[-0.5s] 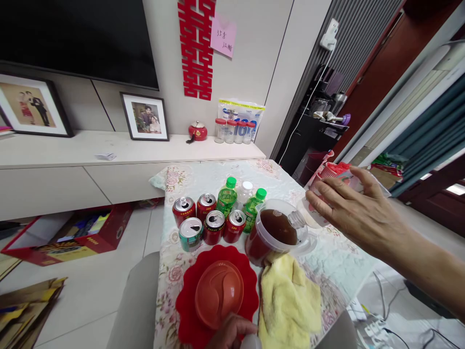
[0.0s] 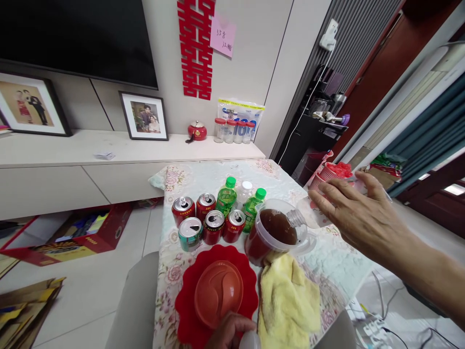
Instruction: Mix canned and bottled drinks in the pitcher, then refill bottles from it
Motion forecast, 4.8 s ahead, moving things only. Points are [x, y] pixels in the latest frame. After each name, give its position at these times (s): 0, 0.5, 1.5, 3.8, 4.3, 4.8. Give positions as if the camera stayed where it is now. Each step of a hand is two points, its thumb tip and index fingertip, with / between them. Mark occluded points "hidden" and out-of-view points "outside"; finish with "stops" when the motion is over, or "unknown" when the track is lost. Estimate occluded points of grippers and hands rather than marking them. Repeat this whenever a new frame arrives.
clear plastic bottle with white label: [325, 204] [343, 260] [273, 334] [264, 193] stops
white bottle cap: hidden [235, 304] [246, 292] [265, 187] stops
orange pitcher lid: [219, 293] [219, 293] [219, 293] hidden [231, 289] [314, 323]
right hand: [338, 203]/[314, 197] [339, 283]/[324, 231] outside/[249, 299] unknown

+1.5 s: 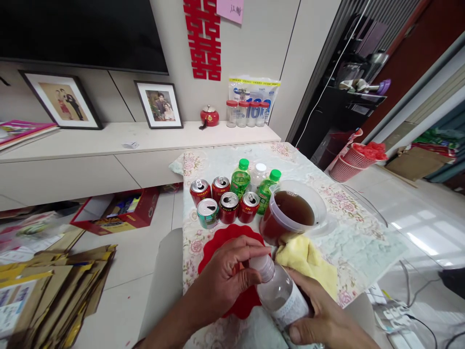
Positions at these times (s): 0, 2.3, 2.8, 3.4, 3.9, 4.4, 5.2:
clear plastic bottle with white label: [286, 302] [278, 175] stops
white bottle cap: [261, 266] [280, 169] stops
orange pitcher lid: [234, 260] hidden [246, 261] [330, 298] [315, 211] [317, 203] [314, 196]

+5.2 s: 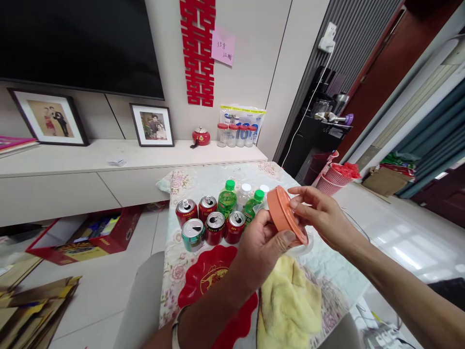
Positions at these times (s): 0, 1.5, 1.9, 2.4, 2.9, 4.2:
orange pitcher lid: [287, 216] [279, 223] stops
clear plastic pitcher: [287, 240] [273, 240] [275, 240] [274, 240] stops
left hand: [301, 229]/[290, 218] [288, 261]/[257, 207] [290, 257]/[259, 209] [297, 255]/[255, 214] [299, 256]/[255, 216] [244, 276]/[252, 247]
right hand: [286, 203]/[285, 196] [280, 221]/[290, 226] [277, 221]/[291, 228] [279, 224]/[280, 225] [279, 225]/[279, 220] [297, 243]/[290, 231]

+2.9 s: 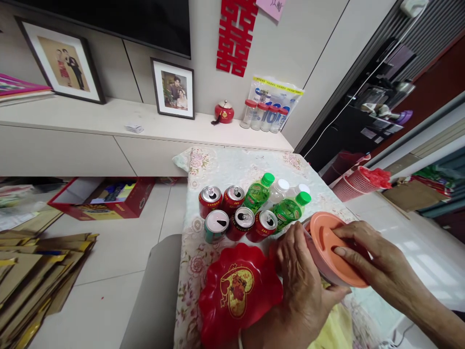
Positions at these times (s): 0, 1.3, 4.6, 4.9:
clear plastic bottle with white label: [297, 194] [297, 194] [338, 178] [437, 293]
white bottle cap: [303, 189] [303, 189] [383, 176] [353, 207]
left hand: [345, 283]/[300, 226] [280, 294]/[290, 260] unknown
right hand: [336, 246]/[332, 236] [380, 286]/[364, 264] [357, 176]/[357, 167] outside

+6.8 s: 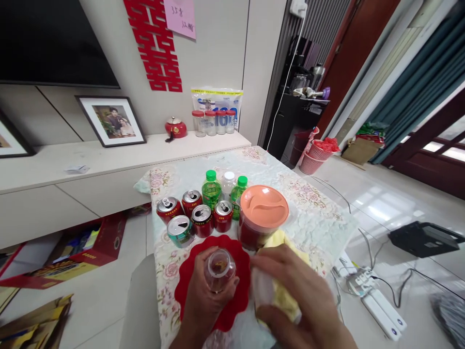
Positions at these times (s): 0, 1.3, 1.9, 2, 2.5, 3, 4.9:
clear plastic bottle with white label: [219, 275] [217, 268] [218, 266] [219, 265] [220, 263] [220, 261] hidden
white bottle cap: [262, 287] [288, 248] [288, 251] [288, 251] [288, 251] [288, 251] hidden
orange pitcher lid: [264, 206] [264, 206] [264, 206] [266, 208] [268, 208] [263, 211] [244, 250]
clear plastic pitcher: [260, 223] [260, 223] [259, 224] [260, 224] [261, 226] [258, 228] [243, 265]
right hand: [261, 293]/[254, 258] [287, 251]/[285, 242] [295, 214]/[288, 216] [296, 210]/[289, 214] [294, 208]/[292, 214] [292, 210]/[300, 226] [287, 227]/[292, 229]

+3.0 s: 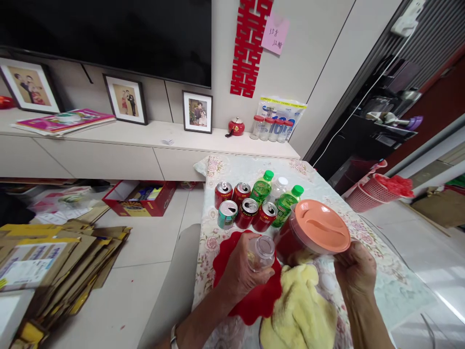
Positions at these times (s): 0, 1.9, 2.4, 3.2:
orange pitcher lid: [321, 226] [313, 251] [312, 251] [309, 250]
clear plastic pitcher: [308, 240] [307, 265] stops
right hand: [350, 239]/[354, 261] [354, 251]/[353, 258] [355, 249]/[355, 254] [352, 246]/[352, 255]

